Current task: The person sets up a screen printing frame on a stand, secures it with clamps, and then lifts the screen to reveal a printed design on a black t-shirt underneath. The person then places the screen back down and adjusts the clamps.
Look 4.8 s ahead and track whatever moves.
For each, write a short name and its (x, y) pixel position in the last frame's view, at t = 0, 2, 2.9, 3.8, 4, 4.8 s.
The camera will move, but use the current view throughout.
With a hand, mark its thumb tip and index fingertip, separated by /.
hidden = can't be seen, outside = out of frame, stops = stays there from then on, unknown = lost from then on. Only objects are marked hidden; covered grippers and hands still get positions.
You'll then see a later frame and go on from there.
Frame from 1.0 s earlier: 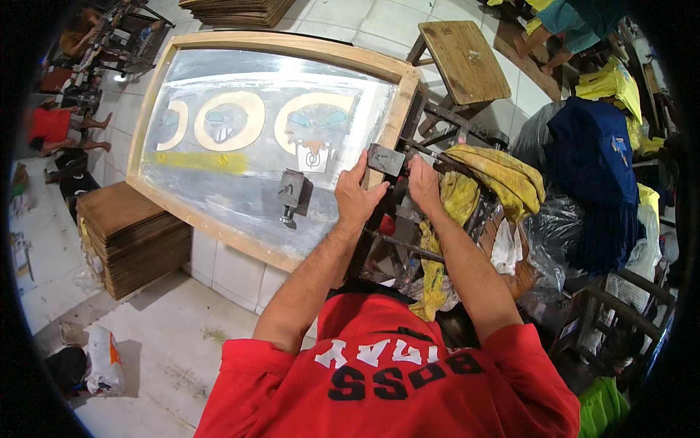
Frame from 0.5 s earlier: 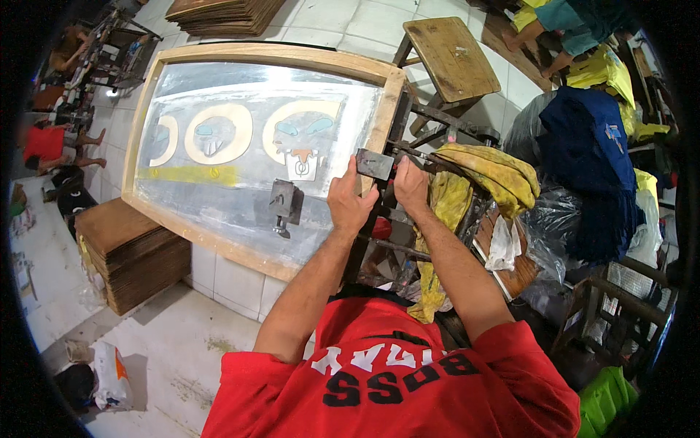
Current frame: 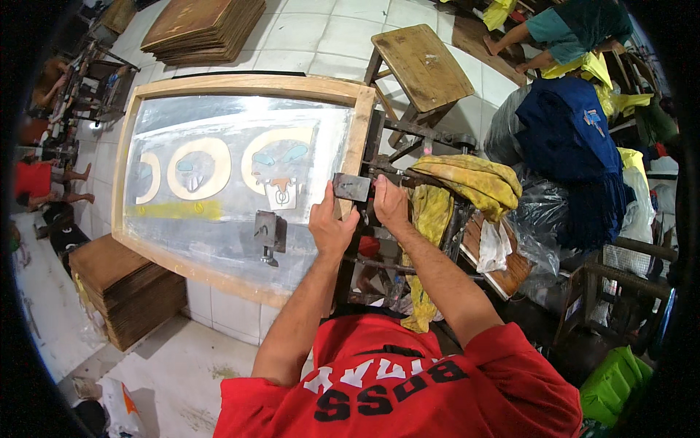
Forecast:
gray metal screw clamp: (266, 231) (266, 231) (266, 231) (266, 231) (267, 222) (329, 291)
left hand: (354, 210)/(328, 181) (353, 207)/(329, 185) (353, 205)/(329, 184) (325, 209)/(295, 190) (278, 223)/(251, 212) (321, 289)/(310, 276)
right hand: (381, 178)/(379, 187) (380, 180)/(377, 191) (378, 178)/(378, 188) (396, 184)/(395, 196) (416, 226)/(412, 227) (343, 300)/(345, 273)

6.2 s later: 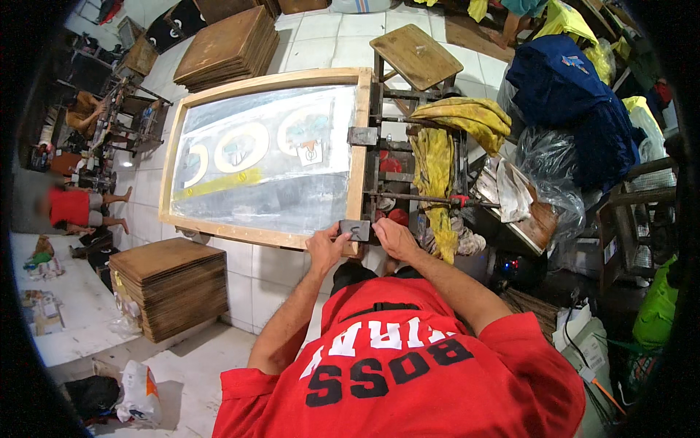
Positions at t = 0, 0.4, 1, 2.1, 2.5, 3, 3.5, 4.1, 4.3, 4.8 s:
stained yellow rag: (448, 134) (448, 134) (448, 134) (448, 134) (448, 134) (443, 117) (528, 137) (457, 249) (444, 270) (473, 386)
left hand: (349, 234)/(340, 224) (348, 235)/(340, 224) (315, 220)/(298, 209) (269, 209)/(256, 207) (268, 210)/(256, 207) (268, 211)/(257, 209) (270, 211)/(257, 208) (435, 249)/(443, 243) (395, 247)/(400, 255) (354, 312)/(356, 320)
right hand: (376, 227)/(380, 226) (377, 221)/(381, 228) (411, 231)/(419, 219) (452, 218)/(459, 220) (437, 201)/(442, 198) (484, 77)/(480, 69) (565, 104)/(546, 98) (472, 258)/(466, 237) (482, 280)/(476, 269) (546, 420)/(556, 389)

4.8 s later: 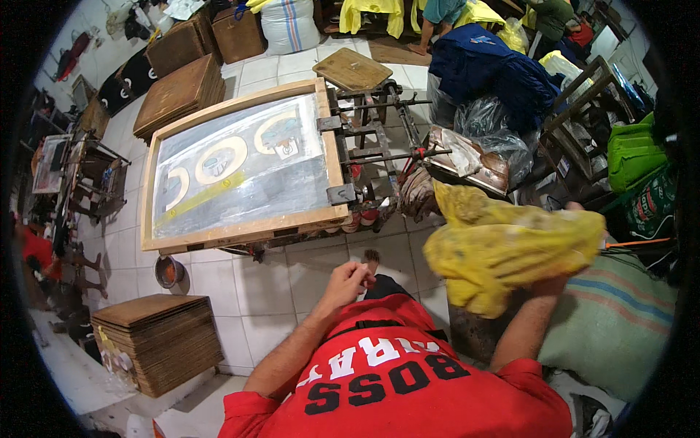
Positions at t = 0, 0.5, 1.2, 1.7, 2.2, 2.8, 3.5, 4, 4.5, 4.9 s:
gray metal screw clamp: (341, 195) (341, 195) (341, 195) (347, 200) (354, 205) (347, 206) (348, 204) (357, 207) (352, 208) (342, 198)
stained yellow rag: (503, 246) (405, 233) (381, 184) (387, 189) (394, 191) (404, 194) (408, 170) (416, 177) (416, 177) (410, 172)
left hand: (363, 265)/(367, 275) (315, 273)/(321, 279) (295, 252)/(304, 259) (219, 219)/(209, 226) (221, 219)/(208, 226) (216, 221)/(202, 230) (221, 223)/(210, 227) (226, 219)/(211, 227) (239, 212)/(219, 211) (302, 207)/(284, 191)
right hand: (585, 238)/(570, 209) (390, 193)/(391, 194) (378, 194)/(375, 188) (371, 205)/(366, 189) (377, 208)/(380, 203) (404, 185)/(400, 182) (365, 194)/(371, 199) (375, 192)/(379, 208) (367, 196)/(373, 212) (360, 195)/(366, 200)

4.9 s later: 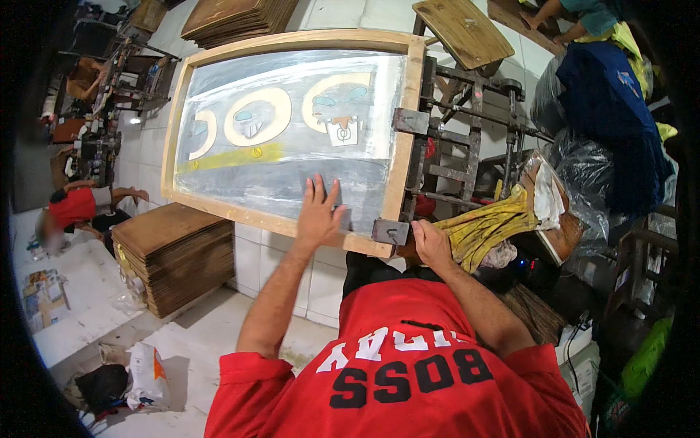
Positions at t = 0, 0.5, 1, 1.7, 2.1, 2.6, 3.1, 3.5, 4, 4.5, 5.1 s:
gray metal screw clamp: (411, 122) (411, 122) (411, 122) (423, 127) (419, 128) (411, 123) (411, 123) (411, 123) (415, 124) (429, 130) (411, 122)
stained yellow rag: (483, 228) (484, 229) (463, 241) (463, 241) (463, 241) (485, 228) (488, 229) (474, 237) stops
left hand: (344, 207)/(328, 178) (316, 204)/(303, 183) (315, 204)/(303, 183) (318, 206)/(306, 184) (315, 207)/(305, 184) stops
right hand: (416, 225)/(420, 231) (420, 219)/(420, 234) (452, 164)/(451, 177) (450, 120)/(449, 130) (448, 123)/(446, 134) (422, 226)/(423, 230) (429, 218)/(424, 236) (435, 196)/(437, 219) (445, 118)/(443, 125) (457, 120)/(454, 139) (430, 212)/(431, 213)

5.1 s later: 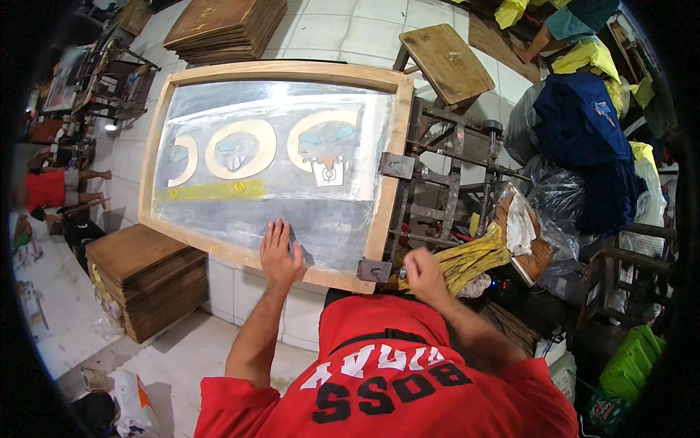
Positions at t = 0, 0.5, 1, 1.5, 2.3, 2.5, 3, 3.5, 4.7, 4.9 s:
stained yellow rag: (468, 261) (466, 262) (467, 263) (456, 253) (497, 280) (523, 226) (451, 141) stops
left hand: (295, 245)/(286, 224) (296, 244)/(287, 225) (298, 244)/(289, 226) (298, 233)/(287, 218) (463, 309)/(467, 297) (471, 263)/(469, 233) (430, 192)/(424, 162) (453, 232)/(449, 227) (483, 278)/(485, 272) (485, 248)/(490, 244)
right hand: (412, 251)/(412, 252) (404, 258)/(405, 267) (409, 257)/(402, 268) (450, 261)/(469, 264) (555, 250)/(550, 234) (603, 200)/(603, 180) (517, 148)/(514, 152) (500, 216)/(493, 216) (465, 178)/(463, 198) (505, 199)/(507, 218)

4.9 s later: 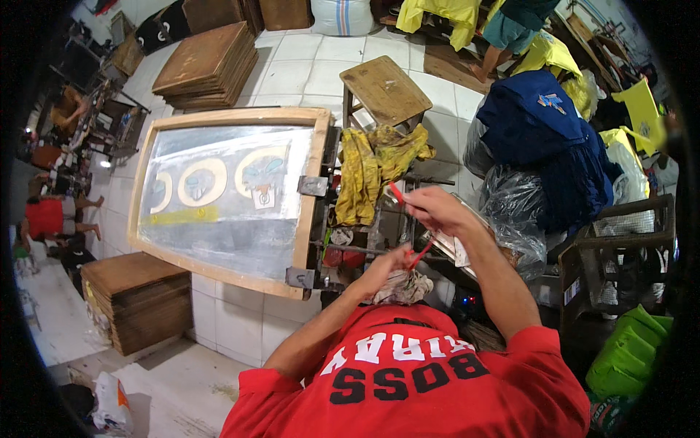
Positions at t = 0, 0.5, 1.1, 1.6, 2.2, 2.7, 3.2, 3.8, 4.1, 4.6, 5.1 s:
metal wrench with red cord: hidden (423, 256) (436, 190) (417, 197) (419, 197) (419, 199) (422, 200) (443, 174) (456, 192) (441, 269) (424, 262)
left hand: (401, 250)/(413, 248) (426, 257)/(429, 257) (419, 182)/(416, 174) (420, 176)/(422, 178) (422, 175)/(424, 178) (370, 220)/(362, 215) (363, 226)/(355, 217) (365, 225)/(358, 217) (387, 250)/(390, 239) (400, 275)/(399, 271) (414, 253)/(419, 247)
right hand: (403, 198)/(410, 216) (431, 250)/(421, 250) (439, 196)/(435, 208) (414, 204)/(409, 210) (419, 203)/(417, 210) (407, 215)/(415, 214) (410, 222)/(418, 216) (445, 180)/(456, 178) (457, 195)/(451, 211) (443, 271)/(436, 276) (422, 271)/(416, 273)

